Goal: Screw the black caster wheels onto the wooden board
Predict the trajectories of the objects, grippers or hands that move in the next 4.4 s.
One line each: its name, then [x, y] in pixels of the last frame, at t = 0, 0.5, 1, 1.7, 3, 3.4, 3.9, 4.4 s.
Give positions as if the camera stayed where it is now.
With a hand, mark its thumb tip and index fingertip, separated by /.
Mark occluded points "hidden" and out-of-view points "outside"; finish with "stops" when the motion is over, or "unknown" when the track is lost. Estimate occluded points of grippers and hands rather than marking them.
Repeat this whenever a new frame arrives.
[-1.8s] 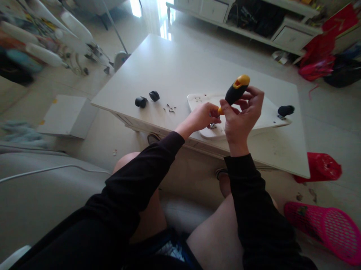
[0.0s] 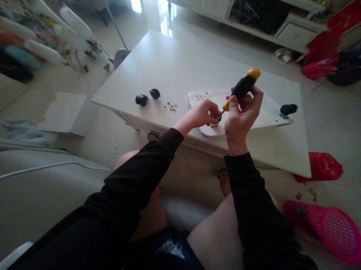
yellow and black screwdriver: [238, 92] [242, 92] [251, 91] [251, 100] [246, 100] stops
left hand: [216, 123]/[218, 120] [206, 125]/[210, 123] [211, 128]/[210, 126] [211, 126]/[208, 128] stops
right hand: [231, 97]/[244, 86] [237, 96]/[249, 84] [245, 95]/[258, 86] [245, 101]/[259, 93] [240, 103]/[253, 94] stops

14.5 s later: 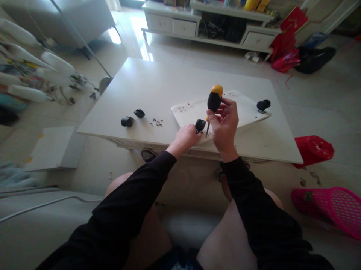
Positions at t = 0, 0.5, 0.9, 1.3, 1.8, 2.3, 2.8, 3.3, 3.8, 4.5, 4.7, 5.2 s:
yellow and black screwdriver: [213, 106] [213, 105] [213, 105] [212, 106] [212, 106] [212, 106] [212, 106] [213, 106] [223, 109] [231, 110] [240, 106] [232, 106]
left hand: [199, 134]/[195, 134] [199, 134]/[196, 135] [197, 133]/[195, 134] [197, 132]/[194, 132] [198, 133]/[195, 133] [197, 134]/[195, 134] [198, 133]/[195, 135] [183, 127]/[183, 130] [152, 124]/[150, 124] [174, 119]/[174, 117] [187, 130]/[187, 122] [194, 132]/[200, 120]
right hand: [207, 112]/[216, 101] [207, 112]/[216, 101] [207, 112]/[215, 101] [207, 112]/[215, 101] [206, 112]/[215, 101] [206, 113]/[215, 101] [206, 112]/[215, 101] [207, 113]/[216, 101] [215, 115]/[228, 104] [224, 111]/[239, 102] [233, 110]/[249, 103] [227, 106]/[242, 99]

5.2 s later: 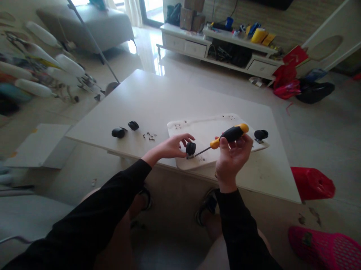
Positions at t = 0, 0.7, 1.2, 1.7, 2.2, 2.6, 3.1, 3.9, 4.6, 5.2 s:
yellow and black screwdriver: [226, 138] [204, 138] [193, 128] [201, 125] [196, 126] [197, 125] stops
left hand: [186, 155]/[194, 142] [184, 147]/[194, 141] [186, 147]/[197, 141] [188, 147]/[199, 139] [188, 146]/[199, 140] [190, 148]/[195, 146] [196, 147]/[196, 145] stops
right hand: [220, 137]/[236, 132] [196, 142]/[213, 132] [187, 133]/[198, 120] [193, 127]/[208, 117] [190, 134]/[199, 118] [192, 131]/[196, 118] [185, 127]/[202, 118] [185, 127]/[201, 119] [186, 128]/[202, 118] [184, 129]/[198, 119]

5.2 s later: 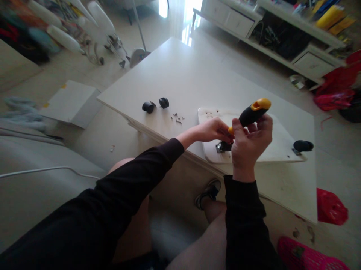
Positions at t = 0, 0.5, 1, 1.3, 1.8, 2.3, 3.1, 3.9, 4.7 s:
yellow and black screwdriver: [249, 116] [251, 116] [250, 115] [250, 115] [249, 116] [248, 115] [248, 115] [247, 113] [243, 112]

